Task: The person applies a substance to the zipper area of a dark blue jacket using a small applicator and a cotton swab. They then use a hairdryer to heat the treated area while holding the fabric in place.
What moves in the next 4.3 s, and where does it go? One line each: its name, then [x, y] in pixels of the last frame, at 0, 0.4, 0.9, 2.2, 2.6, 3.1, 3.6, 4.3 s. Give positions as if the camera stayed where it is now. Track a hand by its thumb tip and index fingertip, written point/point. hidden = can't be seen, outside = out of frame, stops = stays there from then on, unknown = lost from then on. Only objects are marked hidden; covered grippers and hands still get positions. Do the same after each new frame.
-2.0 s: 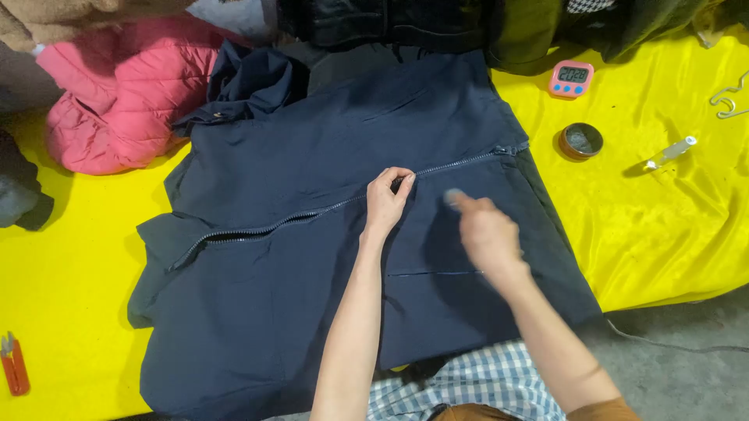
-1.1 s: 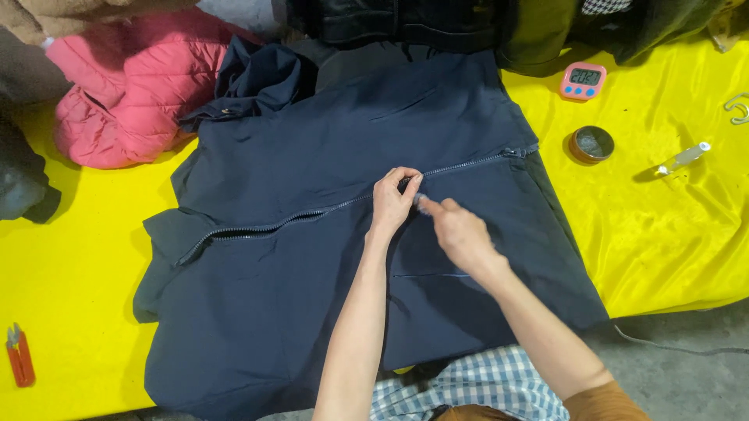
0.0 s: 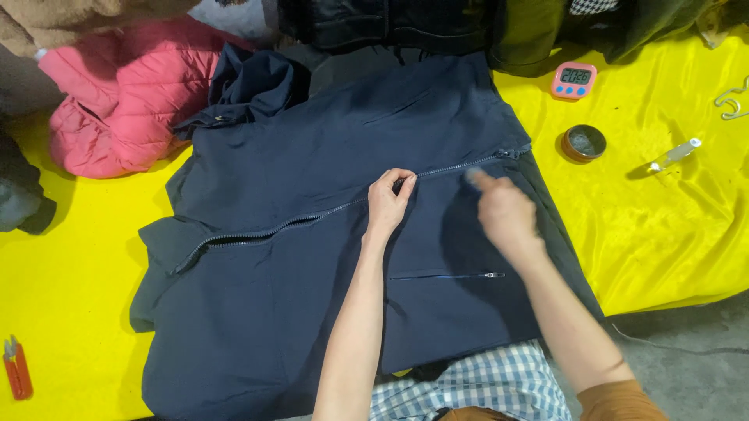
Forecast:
small brush with gray head and pale handle: [475, 178] [462, 196] [414, 223] [457, 226] [498, 226] [426, 238] [467, 199] [440, 205]
right hand: [490, 196]/[478, 176] [480, 211]/[468, 190] [433, 239]/[418, 222] [474, 243]/[461, 224] [516, 246]/[503, 224] [446, 248]/[430, 235] [485, 215]/[472, 198] [458, 209]/[443, 204]

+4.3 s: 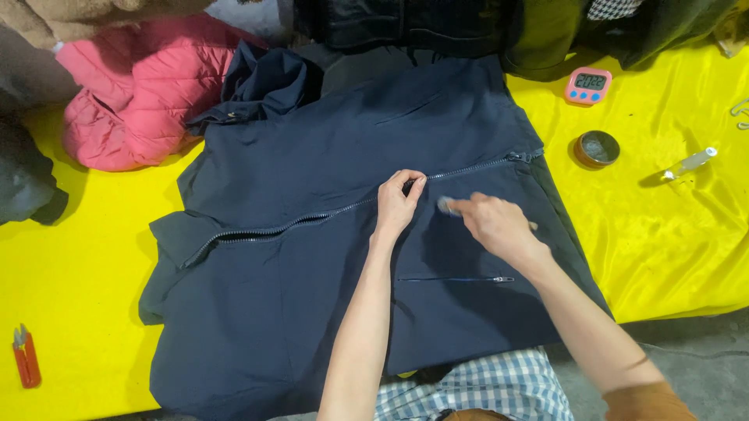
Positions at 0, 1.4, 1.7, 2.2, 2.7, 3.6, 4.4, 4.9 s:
small brush with gray head and pale handle: [451, 207] [485, 178] [517, 235] [512, 184] [511, 161] [613, 166] stops
small clear spray bottle with white nozzle: [691, 163] [691, 163] [691, 163] [691, 163] [691, 163] [691, 163] [677, 140] [486, 201]
right hand: [469, 211]/[454, 206] [501, 181]/[484, 176] [529, 230]/[507, 232] [526, 183]/[510, 180] [520, 162]/[509, 157] [699, 136]/outside [662, 154]/[718, 103] [475, 202]/[480, 179]

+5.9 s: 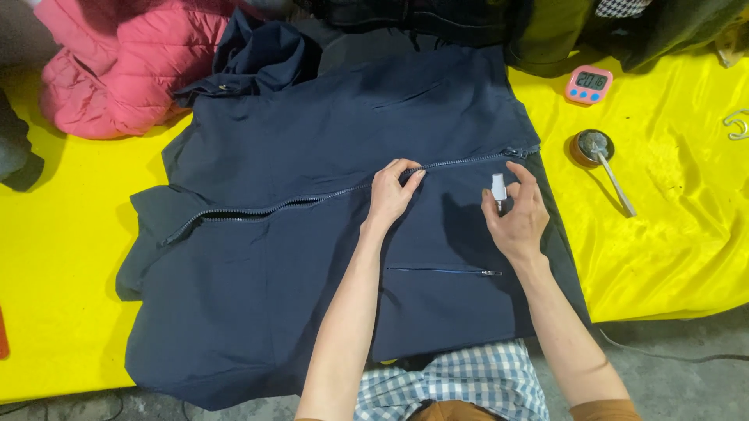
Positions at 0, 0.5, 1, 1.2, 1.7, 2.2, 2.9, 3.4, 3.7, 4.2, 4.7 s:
small clear spray bottle with white nozzle: [500, 193] [500, 195] [538, 186] [526, 188] [491, 205] [506, 196] [509, 176] [489, 200] [465, 205] [459, 181] [507, 184]
right hand: [489, 192]/[508, 165] [482, 195]/[503, 175] [519, 178]/[538, 160] [510, 180]/[523, 163] [490, 196]/[477, 178] [509, 187]/[497, 171] [496, 178]/[497, 161] [478, 198]/[476, 191] [451, 205]/[452, 198] [442, 181]/[444, 166] [494, 186]/[498, 171]

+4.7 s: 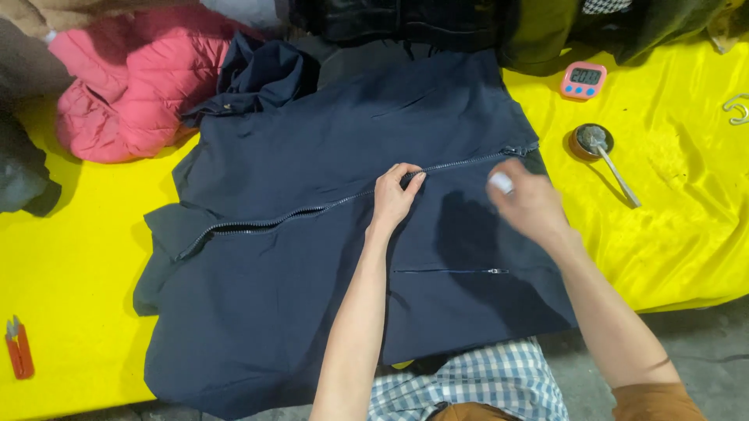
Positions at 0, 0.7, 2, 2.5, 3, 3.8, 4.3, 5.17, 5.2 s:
small clear spray bottle with white nozzle: [503, 185] [521, 168] [536, 188] [698, 134] [664, 152] [662, 153] [654, 148] [661, 149] [661, 149]
left hand: [423, 173]/[422, 172] [422, 175]/[421, 174] [424, 176]/[422, 173] [463, 219]/[436, 166] [457, 210]/[436, 171] [455, 206]/[436, 171] [455, 206]/[436, 173] [445, 195]/[435, 176] [445, 195]/[435, 176]
right hand: [493, 187]/[497, 172] [509, 165]/[517, 151] [523, 189]/[528, 176] [691, 128]/[706, 118] [651, 151]/[678, 127] [659, 149]/[664, 143] [653, 141]/[654, 136] [618, 181]/[619, 166] [616, 181]/[617, 166]

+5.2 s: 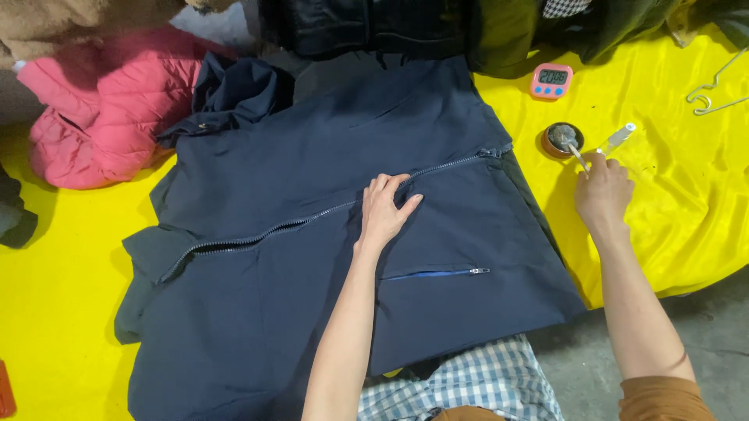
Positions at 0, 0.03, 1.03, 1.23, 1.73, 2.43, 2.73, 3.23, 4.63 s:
small brush with gray head and pale handle: [578, 154] [578, 155] [571, 143] [576, 142] [491, 180] [422, 219] [433, 189] [453, 186] [451, 194]
left hand: [419, 195]/[409, 178] [419, 195]/[409, 178] [420, 194]/[409, 177] [420, 194]/[411, 178] [412, 191]/[407, 180] [400, 185]/[402, 178] stops
right hand: [585, 171]/[586, 157] [583, 171]/[584, 157] [595, 155]/[577, 148] [598, 156]/[585, 147] [514, 207]/[500, 183] [439, 223]/[427, 218] [446, 199]/[438, 195] [470, 190]/[454, 184] [468, 204]/[455, 197]

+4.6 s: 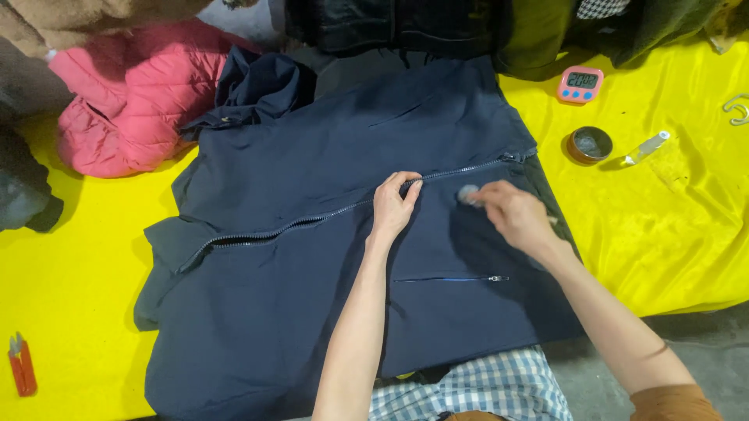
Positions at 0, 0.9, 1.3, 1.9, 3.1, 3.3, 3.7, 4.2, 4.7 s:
small brush with gray head and pale handle: [472, 196] [450, 185] [454, 196] [485, 198] [526, 217] [459, 229] [515, 216] [426, 237] [453, 178]
right hand: [488, 208]/[475, 200] [465, 201]/[450, 188] [470, 218]/[453, 200] [498, 220]/[482, 200] [540, 236]/[527, 213] [477, 250]/[460, 232] [533, 238]/[521, 215] [446, 248]/[427, 239] [468, 193]/[452, 178]

